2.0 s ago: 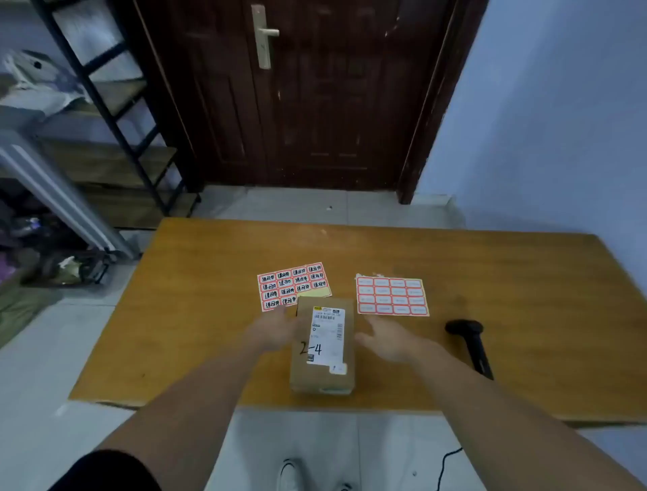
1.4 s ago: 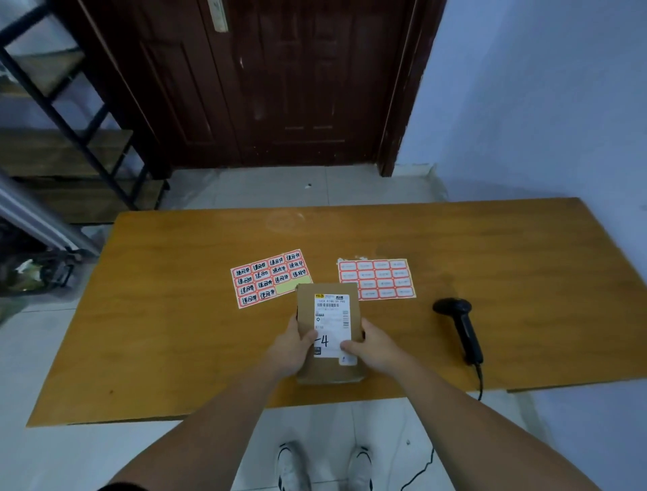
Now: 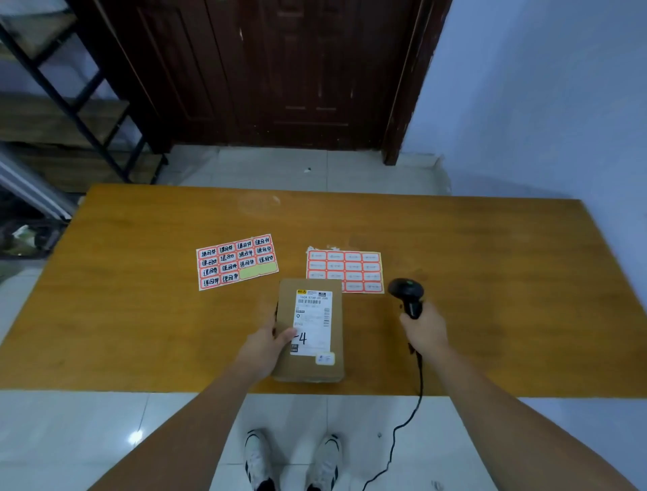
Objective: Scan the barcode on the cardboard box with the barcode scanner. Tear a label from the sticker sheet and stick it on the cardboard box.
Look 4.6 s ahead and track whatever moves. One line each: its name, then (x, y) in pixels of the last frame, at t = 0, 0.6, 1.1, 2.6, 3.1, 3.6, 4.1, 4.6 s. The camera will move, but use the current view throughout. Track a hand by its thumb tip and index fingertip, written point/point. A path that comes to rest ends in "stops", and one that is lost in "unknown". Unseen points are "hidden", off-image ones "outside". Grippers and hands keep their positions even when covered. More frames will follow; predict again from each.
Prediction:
cardboard box: (309, 329) (306, 330) (306, 331) (311, 329) (311, 330) (311, 329) (310, 329) (278, 329)
black barcode scanner: (411, 307) (335, 332) (334, 327) (404, 326) (403, 328) (405, 331) stops
left hand: (296, 326)/(284, 314) (295, 325)/(283, 310) (297, 325)/(284, 309) (296, 324)/(283, 307) (297, 325)/(282, 308) (297, 325)/(281, 306) (296, 324)/(283, 309) (259, 327)/(249, 316)
right hand: (403, 316)/(410, 315) (324, 339)/(323, 350) (324, 331)/(323, 341) (393, 331)/(396, 341) (393, 334)/(395, 334) (386, 329)/(410, 323) (327, 326)/(345, 316) (287, 326)/(300, 320)

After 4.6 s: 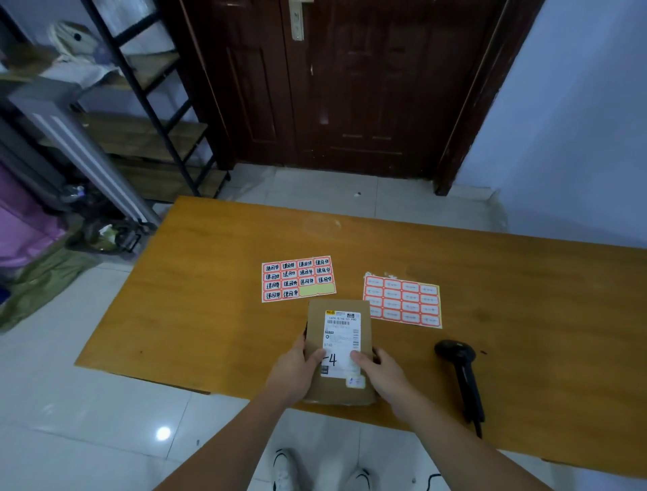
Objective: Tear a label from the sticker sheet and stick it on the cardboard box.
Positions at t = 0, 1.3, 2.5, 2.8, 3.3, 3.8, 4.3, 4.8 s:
cardboard box: (339, 350) (315, 346) stops
sticker sheet with bold black writing: (298, 278) (298, 277) (315, 220) (308, 227) (298, 242) (302, 247) (309, 248) (308, 248)
red-bordered label with black writing: (290, 294) (290, 294) (294, 237) (299, 248) (297, 267) (307, 277) stops
left hand: (323, 346)/(312, 334) (280, 293)/(267, 270) (277, 231)/(295, 248) (289, 245)/(289, 249) (290, 262)/(295, 260) (300, 274)/(308, 267) (301, 270)/(311, 263) (297, 272)/(305, 267)
right hand: (350, 349)/(360, 344) (330, 276)/(346, 275) (328, 234)/(326, 227) (336, 240)/(345, 239) (301, 268)/(309, 257) (311, 269)/(319, 263) (313, 267)/(320, 265) (313, 272)/(315, 272)

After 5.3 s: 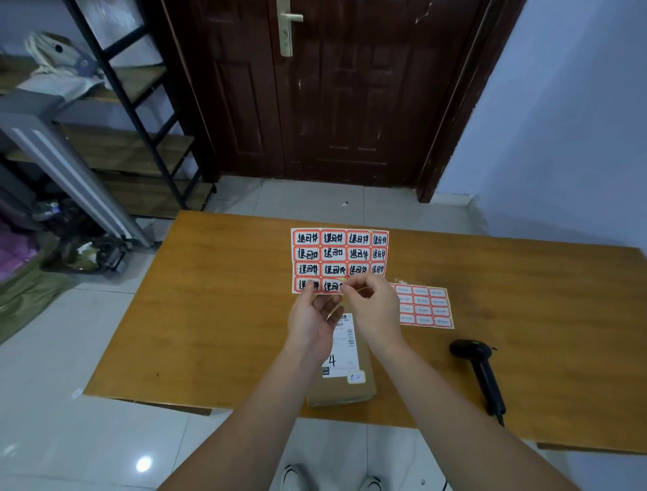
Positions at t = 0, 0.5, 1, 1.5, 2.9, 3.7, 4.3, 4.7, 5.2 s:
sticker sheet with bold black writing: (343, 260) (327, 275) (327, 282) (316, 277) (279, 283) stops
red-bordered label with black writing: (333, 286) (326, 294) (323, 296) (322, 286) (341, 324) (346, 310) stops
left hand: (313, 283)/(329, 279) (315, 278)/(323, 284) (310, 283)/(323, 289) (300, 281)/(313, 286) (335, 315)/(330, 313) (343, 302)/(338, 305) (341, 300)/(338, 304) (344, 300)/(324, 298) (338, 301)/(331, 304)
right hand: (345, 285)/(346, 285) (337, 293)/(339, 295) (335, 302)/(337, 302) (334, 290)/(335, 290) (351, 320)/(352, 322) (352, 302)/(355, 305) (353, 302)/(355, 306) (347, 296)/(357, 300) (354, 297)/(358, 308)

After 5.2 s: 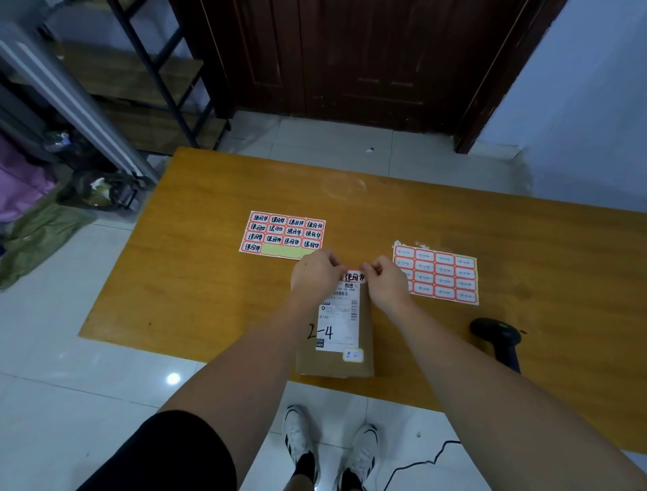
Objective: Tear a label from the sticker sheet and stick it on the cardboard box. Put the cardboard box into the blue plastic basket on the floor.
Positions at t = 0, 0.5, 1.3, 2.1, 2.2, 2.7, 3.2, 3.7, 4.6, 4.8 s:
cardboard box: (337, 324) (337, 324) (337, 322) (146, 201) outside outside outside outside outside outside
red-bordered label with black writing: (354, 276) (354, 277) (355, 277) (129, 90) outside outside outside outside outside outside
left hand: (346, 266)/(336, 268) (338, 275)/(335, 260) (301, 302)/(327, 311) (83, 189)/(134, 179) outside outside outside outside outside outside
right hand: (364, 262)/(369, 275) (369, 272)/(367, 272) (365, 312)/(358, 312) (192, 181)/(180, 204) (23, 177)/(33, 203) outside outside outside outside outside

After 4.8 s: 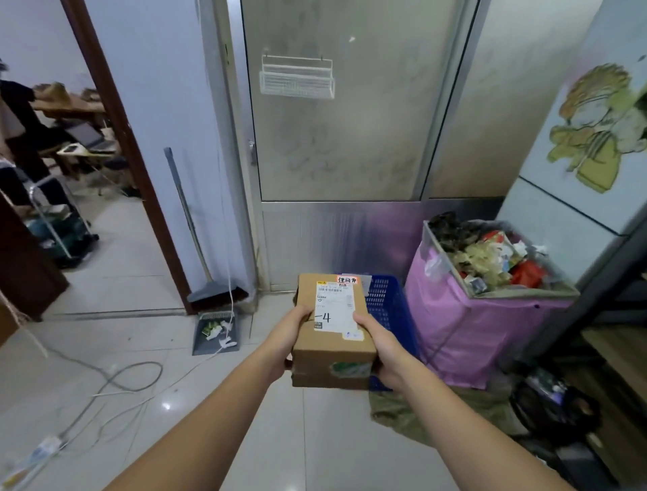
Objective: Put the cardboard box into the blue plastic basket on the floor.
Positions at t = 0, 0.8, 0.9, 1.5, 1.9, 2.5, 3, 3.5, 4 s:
cardboard box: (334, 324) (336, 229) (340, 223) (355, 205) (365, 237) (363, 283) (354, 305) (350, 307) (347, 311)
red-bordered label with black writing: (347, 279) (350, 207) (355, 202) (370, 191) (382, 229) (375, 277) (363, 299) (355, 300) (353, 304)
left hand: (311, 307)/(322, 321) (327, 213)/(331, 222) (333, 206)/(336, 212) (350, 190)/(353, 195) (363, 226)/(365, 228) (359, 279)/(357, 282) (353, 301)/(346, 304) (352, 303)/(347, 308) (352, 307)/(346, 314)
right hand: (353, 315)/(344, 325) (350, 226)/(342, 233) (354, 220)/(347, 225) (360, 203)/(365, 216) (370, 239)/(370, 246) (370, 282)/(370, 288) (361, 305)/(361, 310) (357, 307)/(357, 313) (354, 311)/(355, 317)

